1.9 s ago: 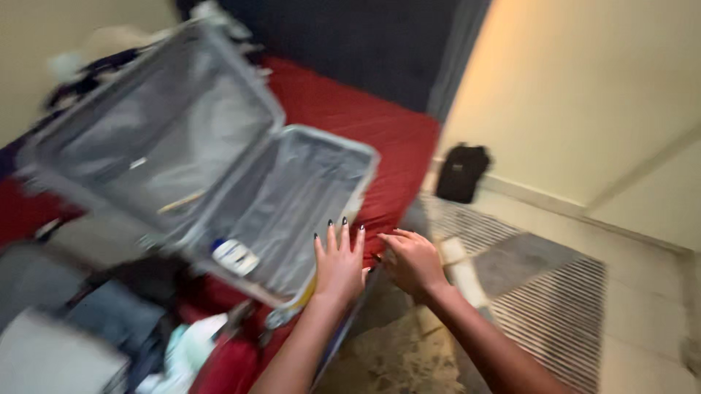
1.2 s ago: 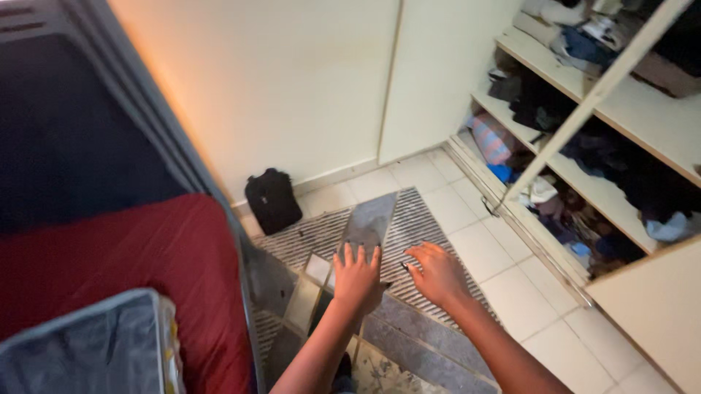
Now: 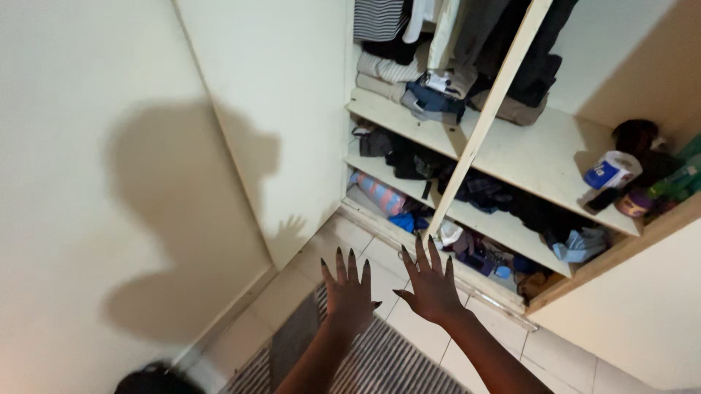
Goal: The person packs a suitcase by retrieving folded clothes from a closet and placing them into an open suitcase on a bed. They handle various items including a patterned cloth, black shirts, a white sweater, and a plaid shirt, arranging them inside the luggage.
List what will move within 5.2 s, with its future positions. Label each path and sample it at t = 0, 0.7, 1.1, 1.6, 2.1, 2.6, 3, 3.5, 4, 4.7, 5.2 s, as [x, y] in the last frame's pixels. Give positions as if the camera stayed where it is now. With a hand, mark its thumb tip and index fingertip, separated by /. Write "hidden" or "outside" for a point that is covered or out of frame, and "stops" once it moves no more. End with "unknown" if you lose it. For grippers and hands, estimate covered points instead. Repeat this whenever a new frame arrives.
folded black shirt: [392, 49] [392, 49] [392, 49] [392, 49] [392, 49] [400, 58] [401, 59] [404, 38] [394, 18] [392, 51] [394, 74]
white ribbed sweater: [389, 69] [389, 69] [389, 69] [389, 69] [389, 69] [393, 79] [396, 82] [399, 67] [391, 57] [382, 109] [350, 107]
left hand: [379, 302]/[364, 261] [385, 203]/[377, 169] [380, 167]/[375, 136] [395, 139]/[387, 116] [400, 101]/[382, 101] [385, 82]/[388, 91] [388, 85]/[391, 87] [391, 68]/[396, 68] [386, 80]/[387, 69] [362, 110]/[364, 116] [355, 122]/[359, 124]
right hand: [396, 295]/[405, 251] [397, 202]/[407, 172] [391, 157]/[406, 133] [403, 132]/[414, 108] [412, 110]/[422, 87] [408, 100]/[419, 78] [411, 103]/[426, 82] [413, 102]/[428, 84] [432, 86]/[425, 95] [439, 115]/[427, 117] [445, 116]/[435, 119]

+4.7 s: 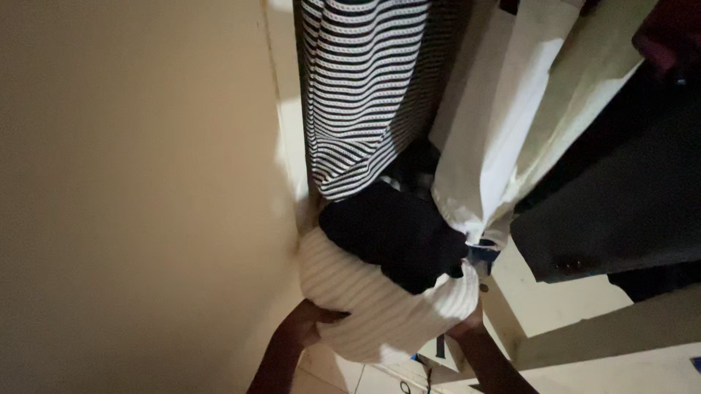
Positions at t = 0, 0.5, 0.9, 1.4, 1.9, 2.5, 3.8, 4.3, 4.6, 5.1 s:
folded black shirt: [392, 233] [404, 289] [436, 334] [422, 318] [397, 208] [392, 175] [437, 265] [448, 305] [500, 332] outside
white ribbed sweater: [378, 308] [318, 302] [345, 285] [338, 287] [334, 252] [352, 228] [363, 202] [382, 204] stops
left hand: [342, 315]/[341, 293] [331, 328]/[335, 306] [345, 324]/[349, 313] [345, 292]/[356, 295] [338, 240]/[343, 238] [361, 210]/[361, 216] [339, 169]/[340, 182] [357, 196]/[335, 206] [479, 350]/[487, 281] outside
right hand: [464, 280]/[442, 272] [477, 288]/[456, 278] [505, 313]/[484, 300] [493, 324]/[478, 311] [480, 198]/[487, 194] [417, 201]/[454, 194] [489, 311]/[467, 300] [496, 367]/[470, 351] outside/[499, 368] outside

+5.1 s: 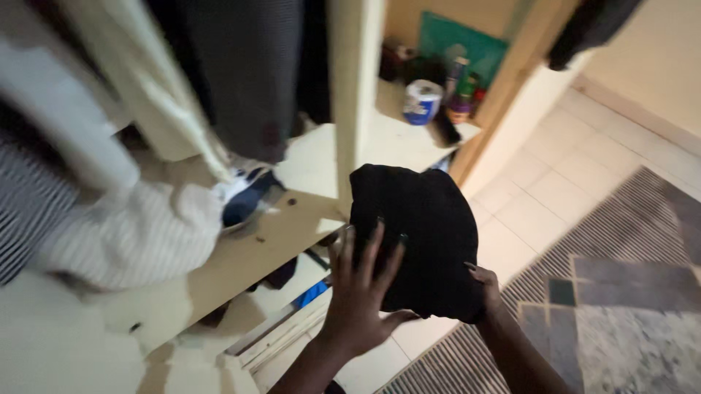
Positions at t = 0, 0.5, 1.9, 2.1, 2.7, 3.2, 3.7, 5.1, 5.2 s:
folded black shirt: [416, 239] [561, 282] outside outside outside outside outside outside outside
left hand: [418, 320]/[409, 248] [548, 261]/[517, 243] outside outside outside outside outside outside outside
right hand: [475, 268]/[443, 266] [634, 328]/[604, 315] outside outside outside outside outside outside outside

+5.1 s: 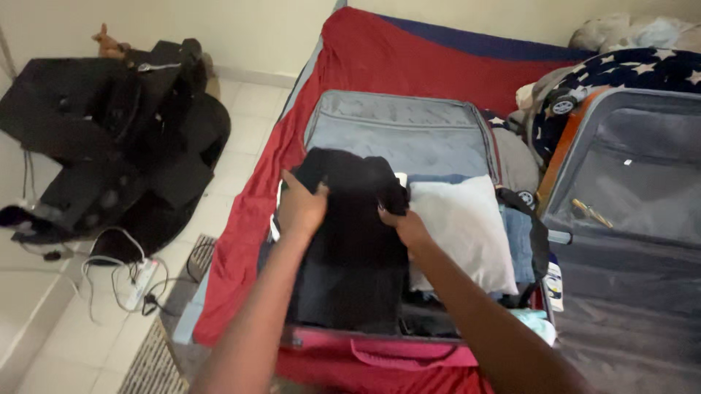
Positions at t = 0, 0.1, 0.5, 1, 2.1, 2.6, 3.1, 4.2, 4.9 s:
left hand: [328, 185]/[279, 167] [345, 192]/[305, 150] [341, 258]/[345, 175] [341, 258]/[348, 183] [495, 331]/[540, 280] outside outside unknown
right hand: [379, 212]/[380, 211] [380, 214]/[404, 207] [364, 228]/[363, 185] [357, 233]/[361, 190] [515, 348]/[568, 319] outside outside unknown

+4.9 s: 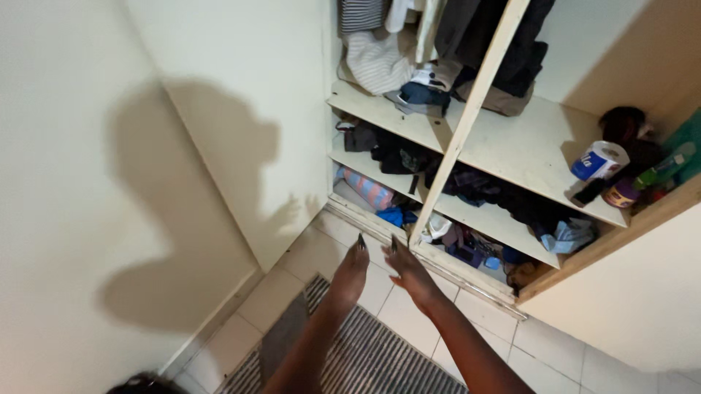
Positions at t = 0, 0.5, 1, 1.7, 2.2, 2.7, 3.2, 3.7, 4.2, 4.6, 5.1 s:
white ribbed sweater: [376, 63] [376, 63] [376, 63] [376, 63] [376, 63] [383, 60] [380, 27] [392, 50] [403, 99] [415, 120] [438, 165]
left hand: [366, 249]/[365, 239] [348, 150]/[364, 161] [359, 116]/[371, 130] [372, 84]/[380, 98] [377, 73]/[377, 81] [374, 58]/[376, 69] [357, 65]/[371, 73] [362, 78]/[377, 79] [386, 109]/[400, 115] [400, 125]/[413, 135] [390, 126]/[401, 146]
right hand: [390, 254]/[395, 238] [426, 151]/[398, 157] [427, 119]/[405, 127] [427, 86]/[412, 96] [406, 102]/[406, 106] [400, 78]/[395, 87] [413, 12]/[400, 10] [427, 31]/[412, 25] [446, 89]/[432, 94] [460, 122]/[450, 124] [492, 197]/[488, 195]

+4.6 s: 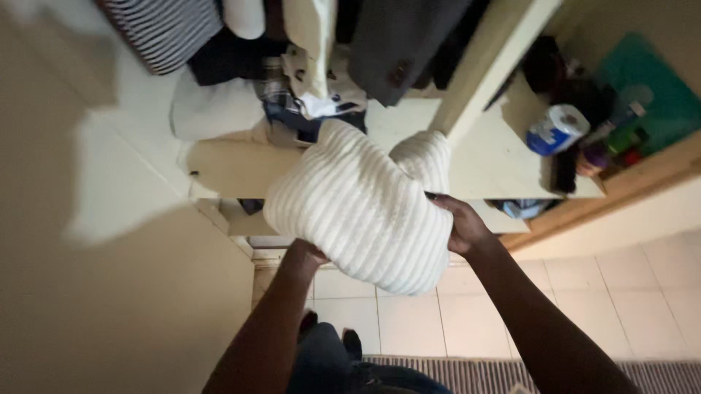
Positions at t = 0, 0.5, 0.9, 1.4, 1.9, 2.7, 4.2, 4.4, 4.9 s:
white ribbed sweater: [361, 210] [423, 257] [454, 274] [531, 356] outside outside outside outside outside
left hand: [333, 207]/[354, 209] [319, 217]/[350, 237] [413, 230]/[423, 228] [487, 274]/[497, 281] outside outside outside outside outside
right hand: [434, 198]/[414, 196] [496, 258]/[489, 255] [528, 294]/[509, 281] outside outside outside unknown

